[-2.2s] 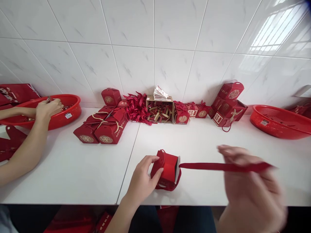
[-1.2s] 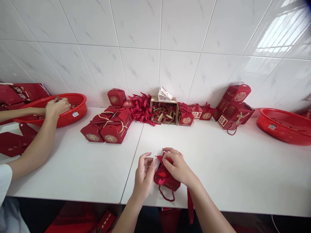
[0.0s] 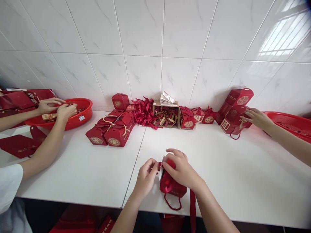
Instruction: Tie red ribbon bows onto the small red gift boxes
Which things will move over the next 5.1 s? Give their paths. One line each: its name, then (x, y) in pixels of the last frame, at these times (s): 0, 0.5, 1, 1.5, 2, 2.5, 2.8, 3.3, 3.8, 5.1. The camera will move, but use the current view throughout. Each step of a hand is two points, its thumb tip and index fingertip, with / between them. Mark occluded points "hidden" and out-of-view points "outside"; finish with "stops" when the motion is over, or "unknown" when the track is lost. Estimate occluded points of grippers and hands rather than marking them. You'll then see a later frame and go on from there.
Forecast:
small red gift box with cord handles: (173, 182) (174, 176) stops
red satin ribbon: (170, 184) (180, 171) (182, 171) (183, 171) (177, 171) (178, 171) (177, 170) (176, 168) (178, 167) (181, 162)
left hand: (158, 162)/(157, 170) (155, 160)/(154, 160) (167, 170)/(159, 178) (164, 162)/(154, 170) (164, 163)/(157, 174) (158, 178)/(160, 182) (157, 178)/(155, 159) (146, 163)/(148, 167) (149, 150)/(149, 146) (176, 131)/(173, 133)
right hand: (166, 162)/(165, 166) (189, 170)/(189, 178) (189, 168)/(192, 171) (191, 162)/(197, 173) (186, 168)/(197, 176) (197, 177)/(197, 191) (198, 170)/(193, 174) (206, 169)/(205, 175) (214, 156)/(210, 153) (199, 139)/(193, 137)

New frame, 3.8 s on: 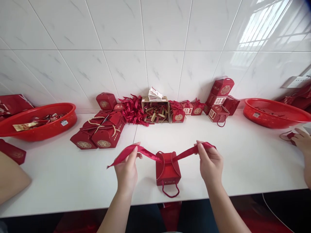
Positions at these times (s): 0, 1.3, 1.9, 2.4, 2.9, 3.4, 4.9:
small red gift box with cord handles: (168, 169) (168, 169) (168, 169) (168, 169) (168, 169) (168, 169) (169, 175)
red satin ribbon: (168, 160) (167, 154) (170, 142) (165, 150) (167, 158) (166, 161) (167, 168)
left hand: (137, 147)/(138, 144) (159, 125)/(157, 127) (168, 143)/(163, 137) (159, 139)/(161, 138) (132, 153)/(127, 146) (152, 161)/(151, 158) (166, 169)/(170, 169)
right hand: (199, 145)/(197, 143) (182, 130)/(177, 129) (171, 138)/(166, 146) (174, 149)/(163, 147) (207, 153)/(203, 159) (189, 158)/(187, 151) (166, 171)/(168, 176)

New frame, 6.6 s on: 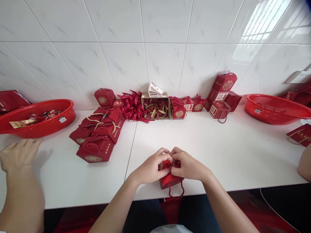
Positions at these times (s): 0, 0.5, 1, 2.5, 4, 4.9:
small red gift box with cord handles: (171, 175) (171, 175) (170, 170) (170, 166) (190, 112) (190, 112)
red satin ribbon: (170, 164) (171, 164) (170, 164) (169, 158) (189, 105) (189, 105)
small red gift box with cord handles: (96, 149) (96, 149) (96, 149) (96, 149) (96, 149) (130, 167)
left hand: (167, 171)/(172, 168) (167, 171)/(171, 168) (162, 164)/(156, 167) (161, 156)/(156, 162) (131, 170)/(127, 164) (135, 173)/(115, 164)
right hand: (173, 170)/(175, 171) (173, 170)/(173, 170) (183, 165)/(184, 165) (182, 171)/(184, 159) (194, 113)/(204, 113) (197, 133)/(200, 129)

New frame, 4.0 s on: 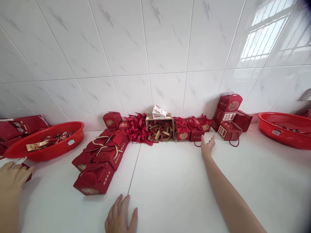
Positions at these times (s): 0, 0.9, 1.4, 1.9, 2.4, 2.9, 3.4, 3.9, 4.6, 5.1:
small red gift box with cord handles: (94, 179) (129, 208) (162, 203) (182, 190) stops
red satin ribbon: hidden hidden hidden hidden (149, 143) (144, 166) outside outside outside (202, 226)
left hand: (132, 208)/(128, 197) (135, 217)/(114, 202) outside/(169, 210) (165, 195)/(171, 178) (159, 150)/(157, 147) (142, 189)/(144, 182) outside outside outside outside
right hand: (202, 136)/(214, 135) (208, 160)/(211, 154) (207, 160)/(208, 155) (204, 161)/(203, 157) (204, 160)/(202, 158) (226, 178)/(217, 176) outside outside (240, 203)/(238, 199) (290, 207)/(295, 204)

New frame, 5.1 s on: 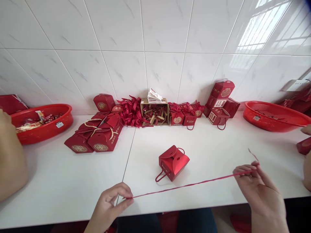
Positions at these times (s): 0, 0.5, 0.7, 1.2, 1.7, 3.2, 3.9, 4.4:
small red gift box with cord handles: (173, 162) (174, 162) (174, 165) (165, 178) (167, 178) (161, 183) (164, 184) (165, 181)
red satin ribbon: (190, 185) (220, 188) (234, 190) (189, 186) (187, 185) (168, 190) (172, 196) (170, 176)
left hand: (132, 197)/(129, 201) (167, 158)/(171, 148) (167, 164)/(173, 155) (160, 178)/(167, 167) (163, 174)/(169, 169) (146, 168)/(146, 166) (150, 167)/(152, 173) (145, 164)/(145, 163)

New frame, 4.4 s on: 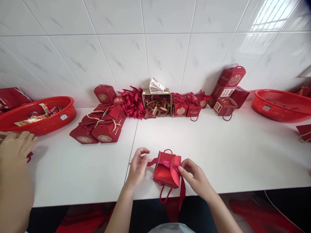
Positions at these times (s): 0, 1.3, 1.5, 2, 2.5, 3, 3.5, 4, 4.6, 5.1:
small red gift box with cord handles: (168, 170) (173, 170) (173, 170) (173, 170) (173, 170) (173, 170) (173, 170) (173, 170) (173, 170) (175, 166)
red satin ribbon: (173, 166) (173, 165) (170, 163) (173, 162) (176, 163) (178, 142) (174, 155) (174, 148) (177, 163) (175, 162)
left hand: (148, 154)/(147, 153) (156, 179)/(158, 180) (149, 168)/(150, 163) (124, 152)/(127, 149) (157, 140)/(158, 135) (177, 145)/(178, 156) (167, 146)/(163, 135) (149, 150)/(135, 127) (161, 165)/(158, 157) (169, 168)/(165, 164)
right hand: (181, 166)/(182, 172) (191, 171)/(187, 179) (193, 165)/(190, 162) (211, 156)/(208, 154) (206, 137)/(200, 136) (179, 152)/(174, 150) (184, 150)/(173, 154) (209, 150)/(201, 148) (192, 172)/(191, 152) (181, 176)/(180, 160)

